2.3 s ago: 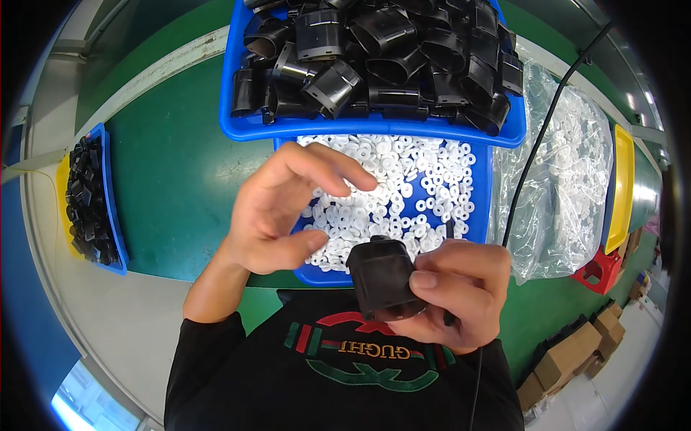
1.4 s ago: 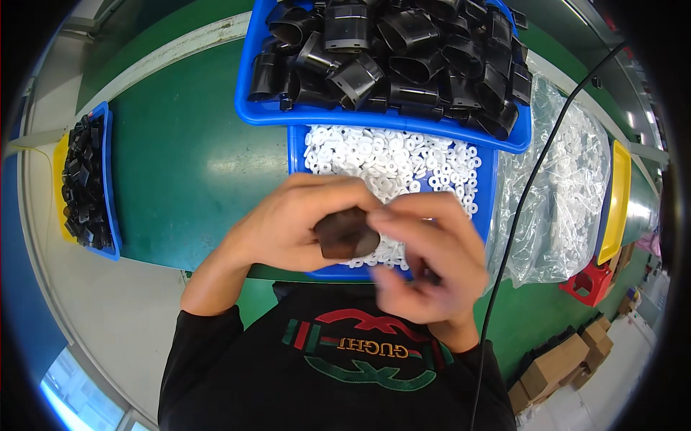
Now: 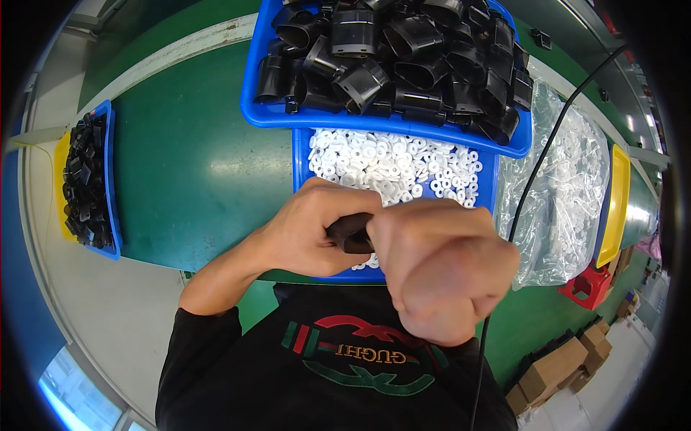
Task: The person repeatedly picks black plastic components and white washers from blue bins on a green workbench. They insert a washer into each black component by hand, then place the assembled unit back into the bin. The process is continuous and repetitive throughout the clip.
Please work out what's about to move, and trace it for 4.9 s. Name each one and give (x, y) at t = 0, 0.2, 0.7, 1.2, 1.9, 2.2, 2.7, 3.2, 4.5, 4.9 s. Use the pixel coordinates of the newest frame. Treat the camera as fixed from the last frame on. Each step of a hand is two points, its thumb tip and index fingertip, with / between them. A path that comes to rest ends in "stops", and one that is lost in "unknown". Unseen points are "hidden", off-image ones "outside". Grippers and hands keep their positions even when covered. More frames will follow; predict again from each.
black plastic housing: (351, 233) (342, 223) (342, 236) (345, 246) (264, 203) (238, 175) outside hidden hidden hidden
black plastic housing: hidden hidden hidden hidden hidden hidden hidden hidden (373, 217) (375, 238)
black rod tool: hidden hidden (379, 247) hidden hidden hidden (458, 216) (457, 216) (480, 282) (445, 268)
white washer: hidden hidden hidden hidden hidden hidden hidden hidden (427, 254) (379, 235)
left hand: (360, 251)/(365, 233) (361, 238)/(357, 226) (349, 257)/(361, 234) (355, 261)/(359, 242) (284, 220)/(283, 197) (253, 187)/(248, 160) outside outside (354, 248)/(355, 200) (355, 259)/(355, 223)
right hand: (382, 295)/(422, 309) (370, 289)/(409, 290) (428, 337)/(466, 343) (365, 310)/(413, 325) (491, 216)/(484, 216) (406, 223)/(404, 214) (385, 218)/(391, 208) (384, 213)/(387, 203) (398, 270)/(429, 243) (366, 268)/(395, 209)

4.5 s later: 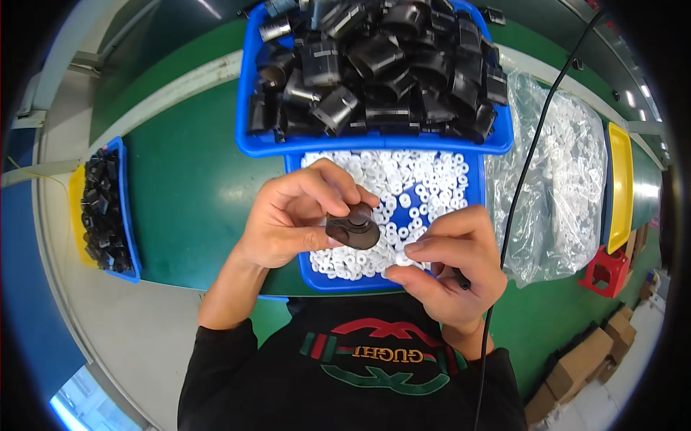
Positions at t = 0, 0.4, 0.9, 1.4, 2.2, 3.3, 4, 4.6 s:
black plastic housing: (353, 227) (351, 243) (366, 229) (361, 246) (339, 248) (343, 265) stops
black rod tool: (461, 280) (424, 269) (423, 272) (421, 285) (411, 291) (360, 263) hidden hidden
white washer: (406, 258) (360, 243) (371, 232) (368, 248) (344, 242) hidden hidden hidden
left hand: (339, 256)/(335, 214) (341, 266)/(337, 233) (296, 218)/(301, 201) (278, 193)/(288, 201) (346, 274)/(375, 225) (350, 293)/(361, 262) (351, 299)/(364, 266) (357, 296)/(374, 262)
right hand: (382, 274)/(404, 246) (355, 275)/(370, 218) (366, 264)/(388, 228) (361, 270)/(377, 231) (357, 279)/(366, 246) (386, 296)/(409, 319) (366, 328)/(398, 340) (375, 310)/(406, 316)

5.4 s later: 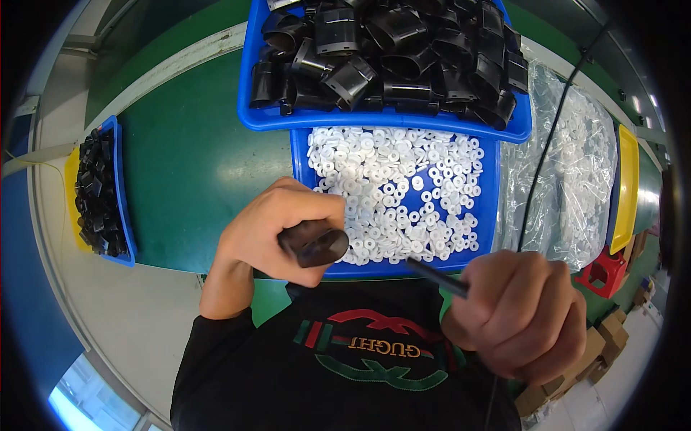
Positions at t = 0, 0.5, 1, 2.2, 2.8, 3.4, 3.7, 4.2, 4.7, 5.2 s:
black plastic housing: (313, 244) (267, 185) outside outside hidden hidden hidden hidden hidden hidden
black plastic housing: hidden hidden hidden (268, 10) (370, 222) (377, 228) (382, 227) (381, 222) (385, 228) (401, 230)
black rod tool: (441, 279) (470, 197) (464, 196) (469, 202) (456, 281) (452, 277) (456, 274) (455, 278) (452, 271) (462, 275)
white washer: hidden hidden hidden (393, 194) (406, 246) (410, 231) (417, 230) (400, 229) (383, 225) hidden
left hand: (316, 262)/(313, 241) (261, 223)/(270, 173) outside (271, 36)/outside (370, 241)/(376, 182) (372, 249)/(386, 214) (375, 247)/(386, 211) (374, 240)/(388, 205) (373, 245)/(389, 205) (336, 221)/(322, 208)
right hand: (500, 365)/(510, 348) (403, 240)/(406, 230) (394, 193)/(394, 176) (393, 200)/(401, 198) (405, 244)/(416, 235) (422, 237)/(423, 228) (427, 239)/(425, 227) (414, 232)/(413, 209) (399, 244)/(407, 207) (403, 250)/(421, 211)

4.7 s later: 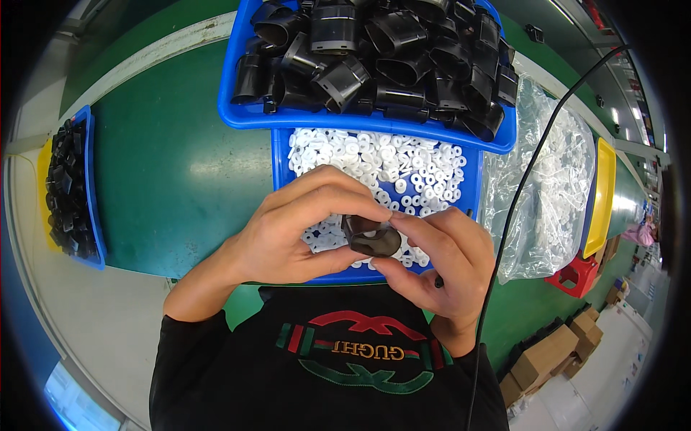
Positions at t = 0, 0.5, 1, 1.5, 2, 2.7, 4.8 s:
black plastic housing: (371, 236) (388, 239) (349, 264) (341, 248) (339, 253) (312, 239) (306, 263)
black rod tool: (439, 280) (450, 285) (421, 299) hidden hidden (377, 314) (411, 344)
left hand: (358, 253)/(377, 214) (321, 228)/(309, 215) (353, 270)/(371, 236) (351, 268)/(356, 235) (357, 277)/(360, 242) (345, 258)/(342, 228) (327, 282)/(329, 262)
right hand: (384, 253)/(397, 216) (389, 258)/(411, 221) (372, 272)/(375, 238) (414, 334)/(435, 339) (384, 313)/(416, 330) (393, 325)/(397, 340) (484, 428)/(482, 412)

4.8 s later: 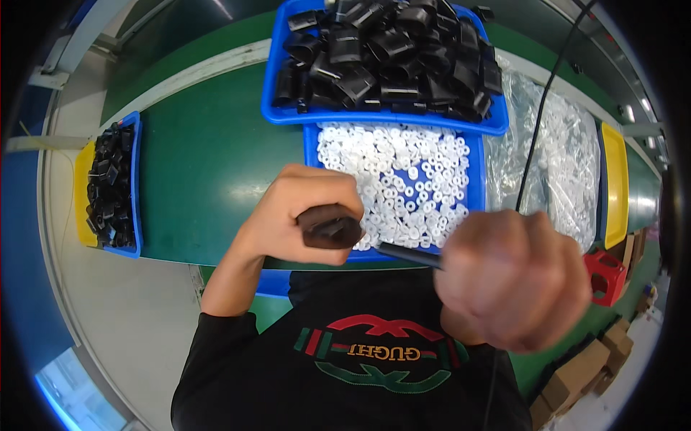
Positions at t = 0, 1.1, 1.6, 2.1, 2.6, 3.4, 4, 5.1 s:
black plastic housing: (329, 226) (337, 205) (356, 210) (356, 213) (350, 215) (305, 154) (229, 10) outside
black rod tool: (412, 255) (431, 232) (390, 165) (386, 179) (372, 180) (401, 168) (441, 186) (440, 182)
left hand: (348, 246)/(349, 224) (362, 215)/(352, 192) (367, 232)/(370, 203) (366, 237)/(372, 206) (365, 239)/(367, 207) (333, 176)/(323, 155) (243, 11)/(228, 15) (446, 18)/(448, 13)
right hand: (501, 347)/(499, 346) (604, 308)/(583, 318) (448, 241)/(492, 262) (442, 237)/(485, 276) (399, 282)/(451, 284) (541, 233)/(528, 266) (371, 205)/(372, 192) (369, 198)/(369, 181)

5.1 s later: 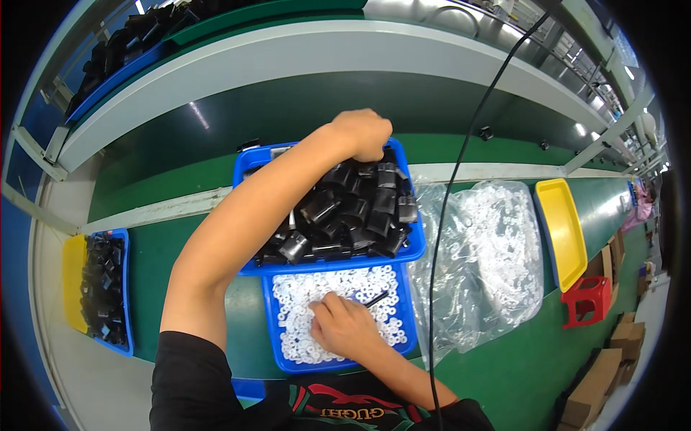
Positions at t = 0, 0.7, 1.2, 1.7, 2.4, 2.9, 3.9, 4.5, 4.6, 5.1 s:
black plastic housing: hidden (298, 312) (273, 311) (306, 319) (304, 324) (315, 323) (300, 330) (300, 338) stops
black rod tool: (376, 300) (371, 298) (359, 322) (354, 331) hidden hidden (296, 329) (283, 322) (283, 323) hidden
white washer: hidden hidden (337, 301) (321, 320) hidden hidden hidden hidden hidden hidden
left hand: (372, 151)/(375, 143) (283, 327)/(316, 292) (268, 328)/(279, 304) (295, 329)/(305, 305) (294, 333)/(304, 295) (263, 304)/(272, 303) (303, 342)/(308, 321) (310, 351)/(311, 327) stops
right hand: (319, 320)/(317, 308) (318, 323)/(315, 312) (341, 309)/(333, 297) (319, 333)/(319, 314) (313, 339)/(308, 312) (317, 333)/(319, 314) (341, 359)/(360, 369) (289, 364)/(312, 364) (289, 365)/(312, 364) (296, 354)/(310, 361)

